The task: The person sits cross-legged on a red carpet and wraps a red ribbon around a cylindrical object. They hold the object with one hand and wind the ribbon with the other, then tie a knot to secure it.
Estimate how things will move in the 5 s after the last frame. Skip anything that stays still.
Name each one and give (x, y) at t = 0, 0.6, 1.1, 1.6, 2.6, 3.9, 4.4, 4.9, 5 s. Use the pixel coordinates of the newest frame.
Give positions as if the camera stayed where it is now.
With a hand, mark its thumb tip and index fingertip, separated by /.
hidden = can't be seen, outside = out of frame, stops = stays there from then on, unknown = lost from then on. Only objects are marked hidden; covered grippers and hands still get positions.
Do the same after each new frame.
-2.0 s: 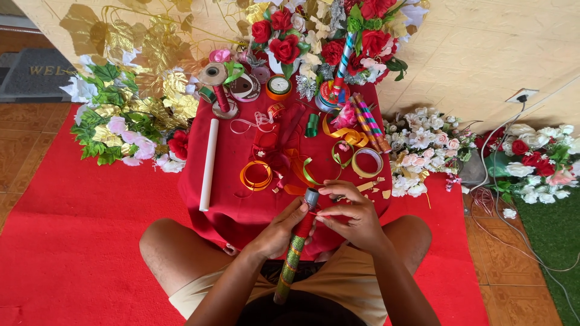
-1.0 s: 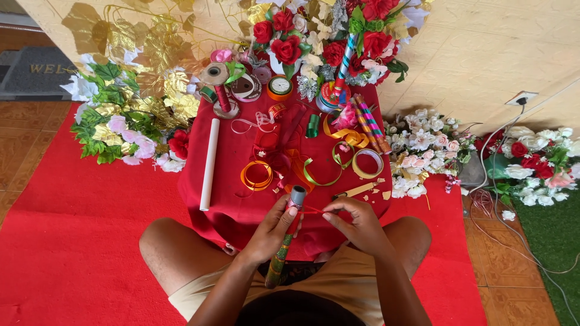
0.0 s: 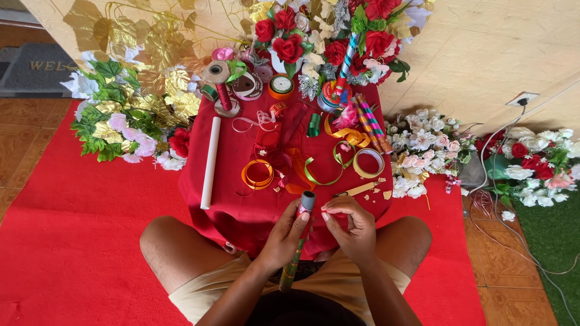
green and gold decorated tube with grey tip: (296, 242) (298, 243) (297, 243) (303, 219) (300, 177) stops
thin red ribbon: (309, 220) (310, 220) (308, 220) (316, 198) (311, 158) (308, 161) stops
left hand: (308, 215)/(316, 208) (309, 216)/(317, 209) (308, 215)/(317, 205) (316, 193)/(323, 185) (311, 149)/(318, 144) (304, 147)/(316, 144) (305, 149)/(317, 146) (301, 144)/(315, 141) (301, 144)/(315, 140)
right hand: (324, 214)/(325, 211) (325, 218)/(342, 214) (317, 218)/(321, 224) (323, 197)/(338, 196) (322, 160)/(324, 155) stops

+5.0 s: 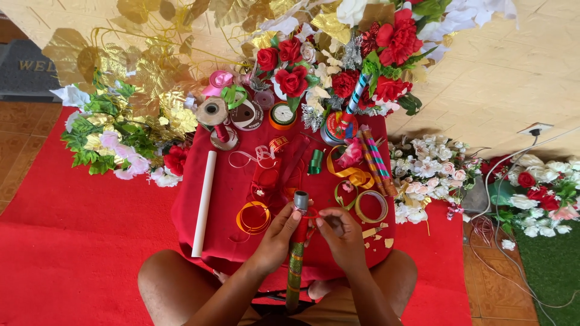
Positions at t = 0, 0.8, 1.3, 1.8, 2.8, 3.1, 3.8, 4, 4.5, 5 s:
thin red ribbon: (303, 225) (302, 226) (303, 234) (302, 235) (301, 238) (303, 237) (304, 237) (305, 236) (305, 234) (307, 231)
left hand: (299, 213)/(314, 204) (300, 218)/(306, 211) (305, 223)/(316, 218) (303, 221)/(315, 224) (302, 225)/(312, 219) (304, 222)/(317, 218) (308, 229)/(320, 221) (308, 229)/(319, 220) (304, 228)/(317, 220) (308, 229)/(311, 221)
right hand: (319, 221)/(319, 216) (306, 236)/(319, 214) (312, 230)/(309, 225) (310, 233)/(311, 226) (304, 231)/(312, 227) (305, 229)/(314, 225) (307, 229)/(317, 227) (313, 228)/(320, 226) (320, 224)/(319, 221) (331, 224)/(337, 229)

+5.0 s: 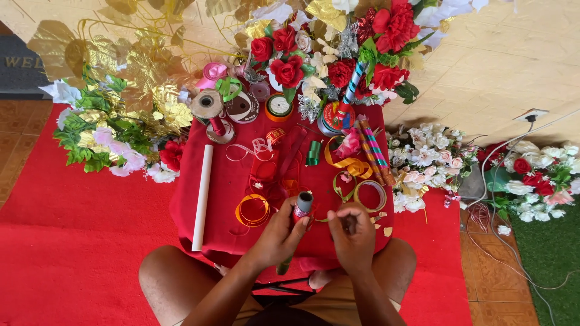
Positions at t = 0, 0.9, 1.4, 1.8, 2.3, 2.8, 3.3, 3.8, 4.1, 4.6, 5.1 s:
green and gold decorated tube with grey tip: (294, 234) (306, 235) (301, 234) (303, 238) (303, 246) (300, 247) (299, 250) (311, 265) (306, 263) (304, 255) (301, 253)
thin red ribbon: (306, 220) (315, 232) (311, 229) (312, 231) (314, 230) (312, 230) (310, 227) (319, 240) (317, 239) (310, 229) (307, 228)
left hand: (308, 219)/(310, 210) (324, 233)/(326, 214) (317, 229)/(317, 212) (320, 232)/(323, 215) (325, 233)/(330, 221) (320, 231)/(323, 218) (315, 226)/(320, 214) (323, 230)/(335, 224) (319, 226)/(330, 219) (313, 215)/(322, 211) (314, 214)/(321, 209)
right hand: (331, 213)/(337, 218) (329, 220)/(332, 220) (326, 221)/(322, 215) (326, 222)/(324, 218) (329, 224)/(328, 222) (322, 227)/(326, 221) (325, 215)/(321, 214) (339, 224)/(340, 220) (330, 223)/(334, 218) (322, 214)/(326, 211) (319, 213)/(321, 211)

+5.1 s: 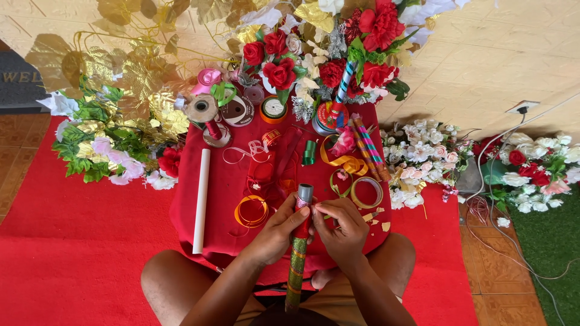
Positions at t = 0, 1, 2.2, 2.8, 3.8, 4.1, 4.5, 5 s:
green and gold decorated tube with grey tip: (298, 248) (309, 253) (306, 252) (306, 252) (311, 237) stops
thin red ribbon: (303, 224) (311, 226) (312, 218) (312, 218) (302, 211) stops
left hand: (309, 210)/(316, 205) (312, 225)/(325, 206) (303, 204)/(306, 206) (301, 205)/(303, 206) (270, 204)/(270, 199) (292, 212)/(289, 207) (290, 212)/(286, 206) (288, 207)/(287, 205)
right hand: (313, 208)/(316, 206) (330, 207)/(333, 204) (330, 202)/(335, 201) (331, 205)/(337, 205) (303, 238)/(311, 222) (307, 234)/(314, 218) (310, 198)/(300, 190) (307, 196)/(309, 198)

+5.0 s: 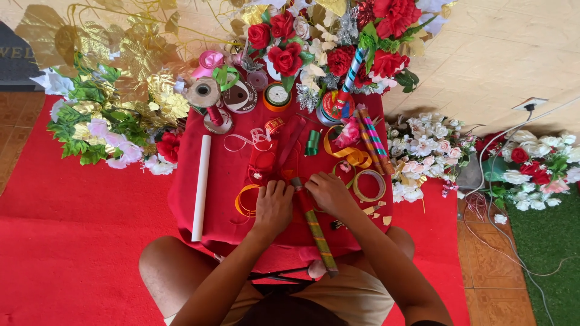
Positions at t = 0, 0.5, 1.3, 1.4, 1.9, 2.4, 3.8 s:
green and gold decorated tube with grey tip: (314, 226) (314, 226) (314, 226) (314, 226) (324, 219) (321, 171) (365, 178)
thin red ribbon: (304, 200) (304, 200) (304, 200) (304, 200) (314, 194) (319, 203) (347, 206)
left hand: (289, 198)/(289, 196) (290, 200)/(288, 198) (290, 201)/(286, 187) (283, 202)/(281, 191) (313, 208)/(325, 205) (318, 178)/(322, 173) (198, 176)/(199, 174)
right hand: (309, 187)/(310, 189) (312, 193)/(311, 189) (317, 203)/(327, 194) (313, 230)/(328, 223) (331, 234)/(334, 223) (323, 217)/(324, 192) (350, 193)/(342, 195)

